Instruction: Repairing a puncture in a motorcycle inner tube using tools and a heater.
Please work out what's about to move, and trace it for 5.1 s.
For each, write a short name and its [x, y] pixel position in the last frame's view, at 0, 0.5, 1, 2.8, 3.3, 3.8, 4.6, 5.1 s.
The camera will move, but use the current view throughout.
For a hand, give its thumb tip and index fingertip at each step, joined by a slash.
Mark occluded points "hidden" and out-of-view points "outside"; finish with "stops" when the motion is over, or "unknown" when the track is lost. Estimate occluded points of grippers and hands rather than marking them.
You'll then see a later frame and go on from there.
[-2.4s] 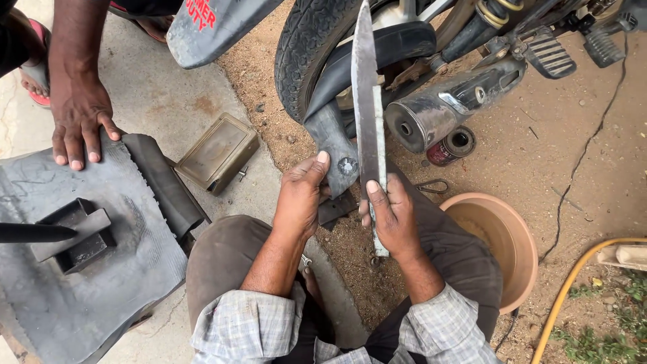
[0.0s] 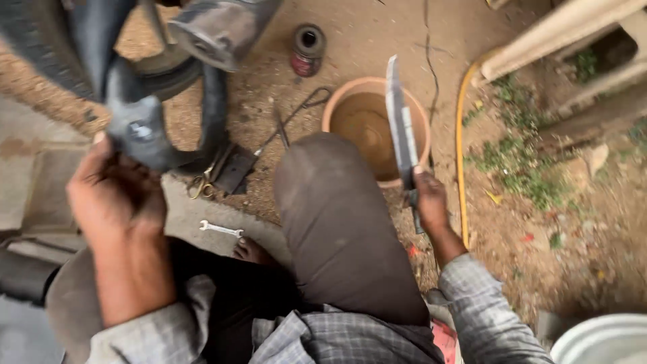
long steel knife-shaped blade: [402, 136] [397, 211] [322, 185] stops
black rubber inner tube: [129, 101] [182, 136] [205, 152] [197, 96] [173, 91] [150, 97] [124, 104] [158, 74]
red corded drill with grinding wheel: hidden hidden [437, 322] hidden hidden hidden [317, 167] [341, 152]
right hand: [418, 170]/[406, 178] [390, 232]/[387, 230] [432, 323]/[438, 311] unknown

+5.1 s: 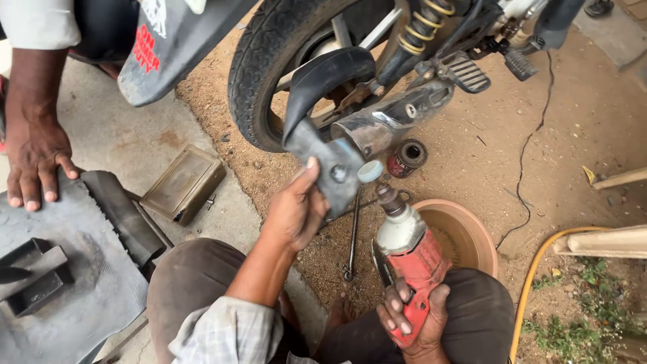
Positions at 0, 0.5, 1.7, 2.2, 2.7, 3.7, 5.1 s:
black rubber inner tube: [305, 142] [312, 113] [330, 129] [330, 129] [330, 129] [330, 129] [274, 104]
red corded drill with grinding wheel: [414, 255] [446, 240] [385, 295] [256, 220] [303, 246] [298, 235] [410, 174]
left hand: [313, 155]/[335, 152] [311, 120]/[318, 129] [390, 260]/[395, 241] [223, 196]/[246, 157] [308, 228]/[298, 192] [294, 198]/[290, 191] [255, 103]/[283, 108]
right hand: [451, 293]/[407, 298] [480, 284]/[433, 277] [415, 334]/[430, 298] [540, 258]/[534, 241] [412, 185]/[402, 184] [345, 274]/[346, 214] [382, 215]/[377, 210]

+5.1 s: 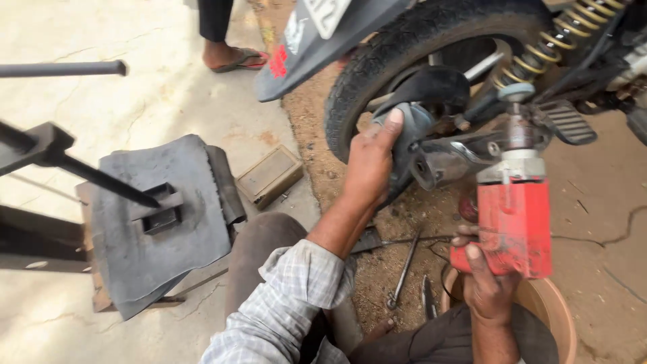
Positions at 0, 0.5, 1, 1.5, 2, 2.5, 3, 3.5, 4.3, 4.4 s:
black rubber inner tube: [409, 119] [362, 140] [369, 150] [347, 149] [345, 151] [345, 150] [352, 153] [354, 154] [349, 149] [349, 150]
red corded drill with grinding wheel: [514, 217] [490, 230] [468, 242] [448, 254] [446, 248] [447, 250] [414, 260] [415, 259] [449, 268] [449, 267]
left hand: [397, 115]/[414, 125] [362, 168]/[376, 172] [369, 174]/[386, 183] [328, 161]/[350, 159] [338, 170]/[348, 180] [344, 170]/[351, 179] [352, 187]/[358, 186] [354, 187]/[360, 187] [336, 167]/[354, 169] [339, 167]/[356, 171]

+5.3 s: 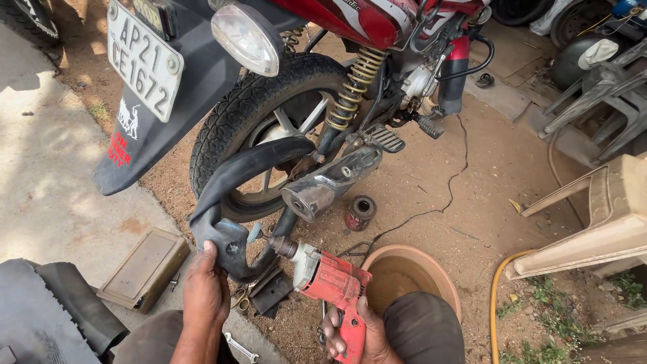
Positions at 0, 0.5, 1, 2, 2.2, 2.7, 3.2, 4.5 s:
black rubber inner tube: [207, 217] [205, 221] [205, 217] [204, 216] [203, 215] [198, 214] [182, 206] [200, 209]
red corded drill with grinding wheel: [332, 280] [328, 285] [325, 280] [325, 281] [325, 279] [336, 271] [563, 214] hidden
left hand: [205, 242]/[219, 241] [204, 245]/[221, 241] [206, 245]/[221, 239] [204, 245]/[222, 242] [204, 243]/[222, 240] [209, 241]/[224, 240] [213, 241]/[226, 240] [225, 239]/[224, 242]
right hand: [369, 299]/[337, 318] [367, 304]/[336, 324] [364, 298]/[333, 316] [364, 298]/[336, 320] [363, 299]/[335, 319] [371, 293]/[338, 310] [514, 249]/[538, 242] outside

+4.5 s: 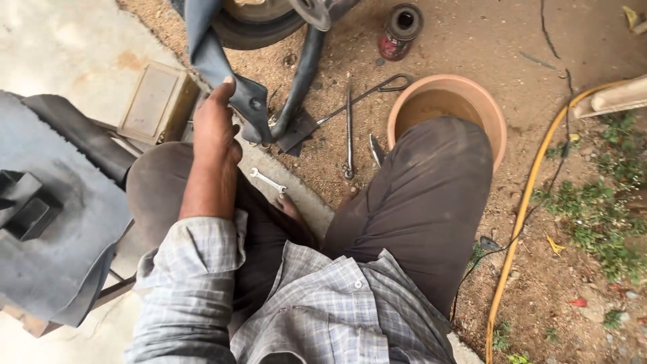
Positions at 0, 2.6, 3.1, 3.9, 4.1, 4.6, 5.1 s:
black rubber inner tube: [210, 56] outside stops
small black tool with brass-coloured tip: hidden [463, 41] outside [548, 148] [536, 176] outside outside
right hand: [440, 305]/[444, 292] [428, 54]/[441, 33] outside [547, 133]/[520, 171] [554, 155]/[519, 196] outside/[523, 345] outside

